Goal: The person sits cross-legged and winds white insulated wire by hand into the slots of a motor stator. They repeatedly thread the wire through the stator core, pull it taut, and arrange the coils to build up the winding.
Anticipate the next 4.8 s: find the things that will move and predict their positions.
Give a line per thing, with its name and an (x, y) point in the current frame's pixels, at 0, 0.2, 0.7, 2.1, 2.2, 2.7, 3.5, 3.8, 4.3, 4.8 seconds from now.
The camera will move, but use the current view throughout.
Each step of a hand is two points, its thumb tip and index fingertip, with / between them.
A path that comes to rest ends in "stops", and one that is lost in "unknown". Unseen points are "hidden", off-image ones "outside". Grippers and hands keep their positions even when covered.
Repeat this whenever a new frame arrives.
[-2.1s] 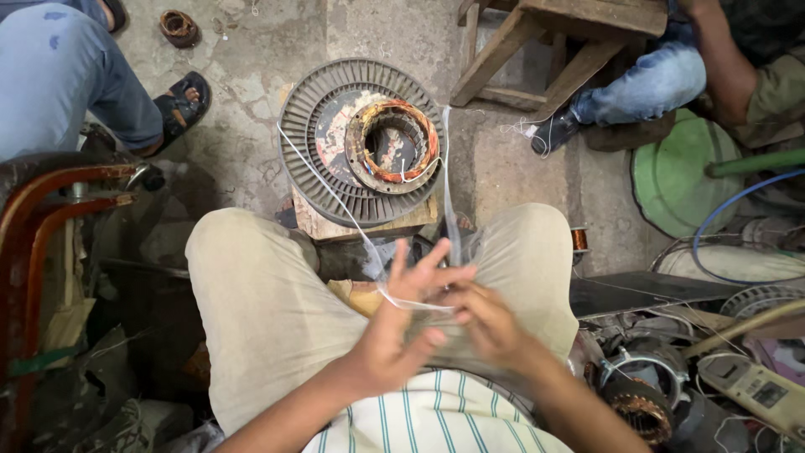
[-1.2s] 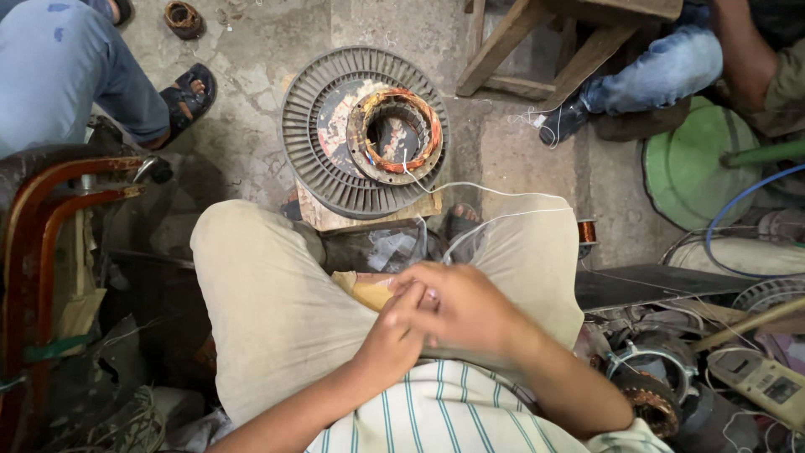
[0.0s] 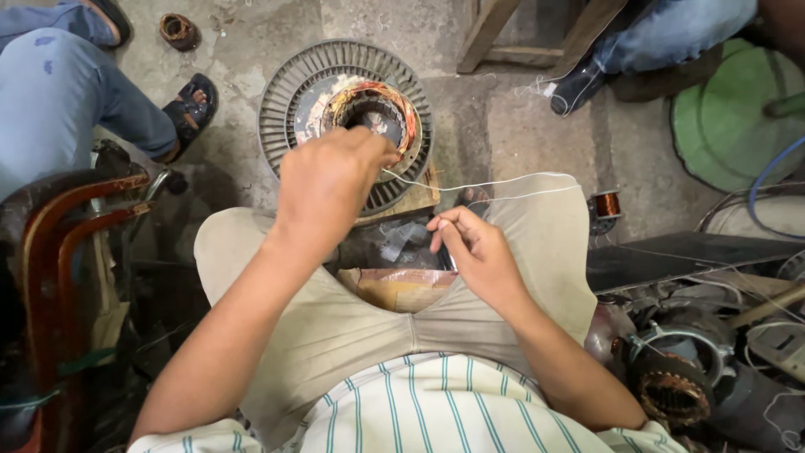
white insulated wire: (516, 179) (512, 174) (511, 173) (499, 167) (499, 167) (497, 168) (507, 166) (508, 167) (503, 170) (510, 170)
left hand: (393, 162)/(380, 161) (392, 166)/(387, 152) (391, 154)/(382, 146) (370, 146)/(386, 130) (371, 146)/(386, 129) (375, 152)/(390, 129) (377, 149)/(390, 127) (375, 149)/(391, 124) (368, 158)/(377, 149) (359, 160)/(371, 152)
right hand: (441, 228)/(431, 230) (438, 223)/(425, 220) (430, 213)/(424, 211) (426, 178)/(424, 167) (421, 182)/(422, 172) (419, 189)/(422, 187) (407, 179)/(406, 167) (401, 176)/(404, 166) (403, 199)/(394, 171) (404, 184)/(415, 174)

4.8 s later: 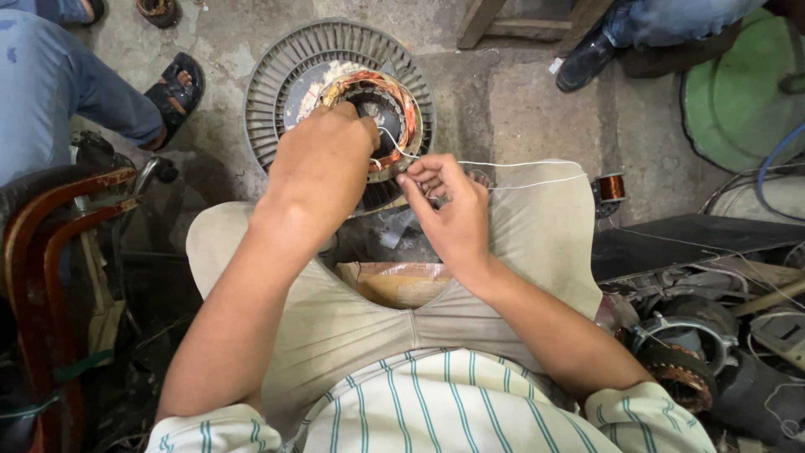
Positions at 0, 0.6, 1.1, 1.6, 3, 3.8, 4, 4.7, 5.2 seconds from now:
white insulated wire: (516, 164) (518, 163) (519, 164) (513, 166) (531, 175) (518, 183) (520, 184) (498, 162) (489, 189)
left hand: (354, 156)/(366, 146) (356, 152)/(358, 137) (377, 144)/(377, 136) (378, 147)/(381, 138) (370, 154)/(370, 144) (367, 155)/(367, 144) (367, 154)/(369, 143) (354, 147)/(356, 138) (357, 142)/(361, 128)
right hand: (402, 180)/(414, 169) (399, 186)/(408, 173) (394, 184)/(406, 171) (396, 179)/(411, 154) (396, 157)/(397, 145) (381, 155)/(386, 148) (392, 147)/(397, 143) (407, 247)/(405, 241) (401, 209)/(416, 207)

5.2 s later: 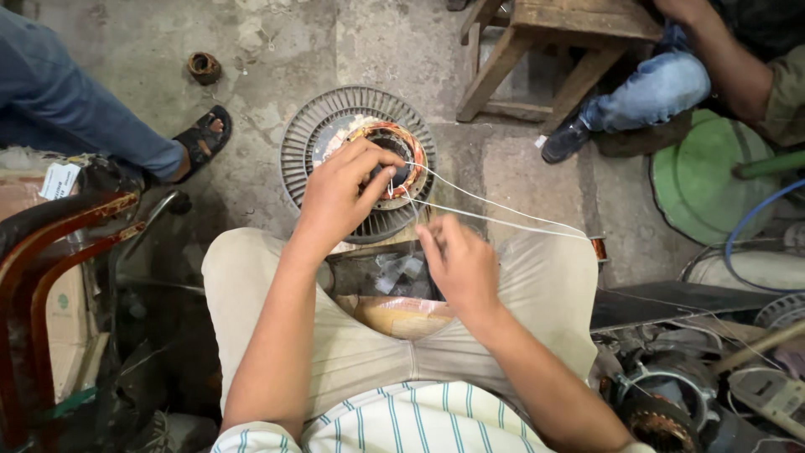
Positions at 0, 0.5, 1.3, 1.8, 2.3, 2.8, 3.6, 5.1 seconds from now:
white insulated wire: (497, 220) (473, 208) (417, 220) (428, 197) (414, 192) (408, 199) (404, 193) (409, 200)
right hand: (418, 236)/(430, 236) (411, 275)/(413, 279) (416, 288)/(427, 279) (443, 217)/(449, 214) (427, 203)/(431, 197) (411, 234)/(417, 231) (404, 208)/(412, 207) (403, 228)/(411, 227)

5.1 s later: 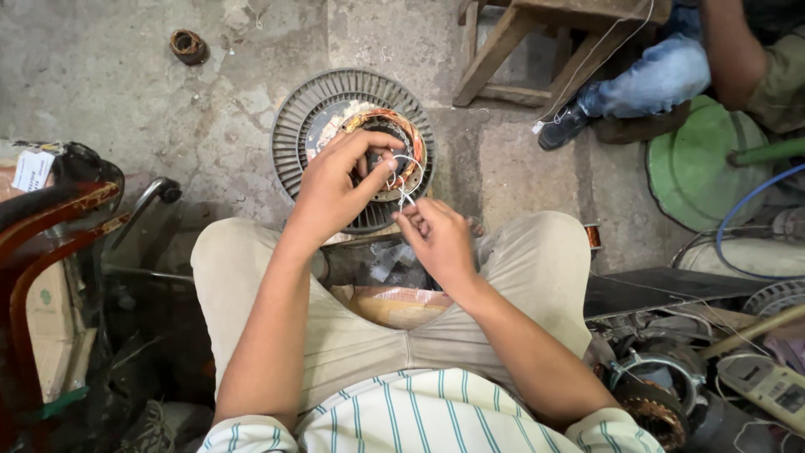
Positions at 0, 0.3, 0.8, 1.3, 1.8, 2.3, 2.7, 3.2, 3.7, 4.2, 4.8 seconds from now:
white insulated wire: (404, 191) (407, 212) (398, 185) (398, 189) (393, 197) (400, 197) (400, 191) (401, 182) (398, 192) (404, 171) (406, 169)
left hand: (394, 163)/(396, 142) (391, 165)/(395, 146) (391, 166)/(393, 146) (393, 169)/(396, 153) (392, 178)/(392, 162) (393, 193)/(387, 179) (394, 191)/(388, 178) (394, 190)/(390, 178) (388, 200)/(387, 178) (390, 197)/(384, 179) (397, 200)/(379, 183)
right hand: (397, 220)/(406, 219) (420, 285)/(424, 274) (392, 207)/(402, 212) (392, 211)/(396, 216) (416, 243)/(415, 258) (416, 227)/(421, 239) (400, 217)/(409, 227) (409, 202)/(406, 198) (408, 205)/(415, 219) (424, 92)/(427, 120) (429, 77)/(431, 103)

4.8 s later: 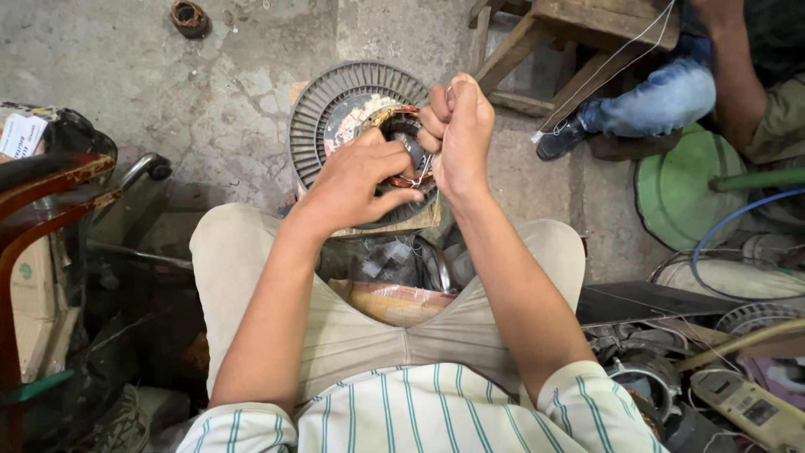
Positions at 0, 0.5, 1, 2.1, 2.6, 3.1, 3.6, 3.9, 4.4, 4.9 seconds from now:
white insulated wire: (425, 170) (453, 148) (537, 220) (502, 199) (502, 203) (523, 214) (499, 192) (491, 182) (497, 188) (515, 210)
left hand: (416, 200)/(401, 182) (410, 162)/(396, 162) (399, 141)/(389, 135) (398, 137)/(390, 132) (398, 133)/(390, 127) stops
right hand: (457, 81)/(457, 107) (503, 139)/(493, 156) (701, 327)/(691, 344) (472, 242)/(474, 236) (507, 260)/(511, 256) (682, 320)/(689, 312) (504, 250)/(493, 219) (499, 208)/(518, 202) (446, 212)/(441, 216) (436, 202)/(441, 191)

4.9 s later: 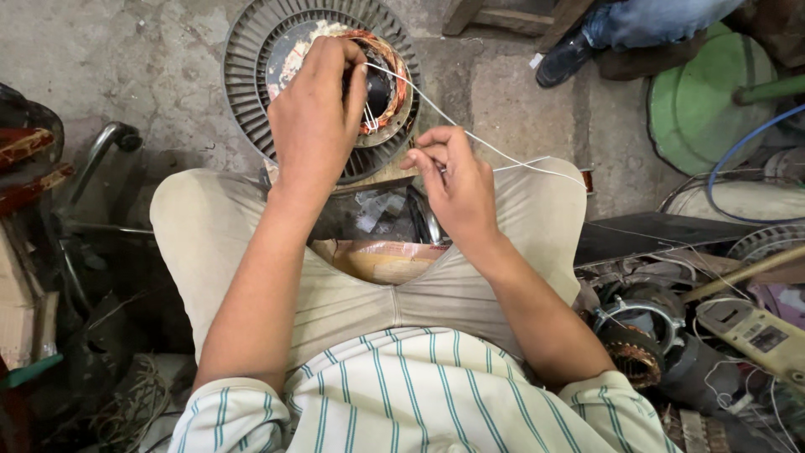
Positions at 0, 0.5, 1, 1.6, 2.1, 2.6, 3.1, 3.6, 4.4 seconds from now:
white insulated wire: (503, 155) (492, 148) (500, 151) (487, 154) (508, 165) (505, 163) (497, 167) (465, 153) (472, 157)
left hand: (362, 67)/(351, 61) (362, 67)/(351, 60) (363, 67)/(353, 57) (364, 78)/(357, 63) (363, 102)/(373, 113) (367, 104)/(371, 113) (363, 93)/(366, 97) (357, 84)/(363, 83) (354, 82)/(359, 78)
right hand: (414, 153)/(419, 139) (404, 148)/(411, 140) (395, 138)/(404, 131) (401, 144)/(407, 110) (394, 148)/(386, 101) (377, 133)/(386, 106) (394, 116)/(394, 108) (440, 198)/(436, 198) (399, 158)/(408, 155)

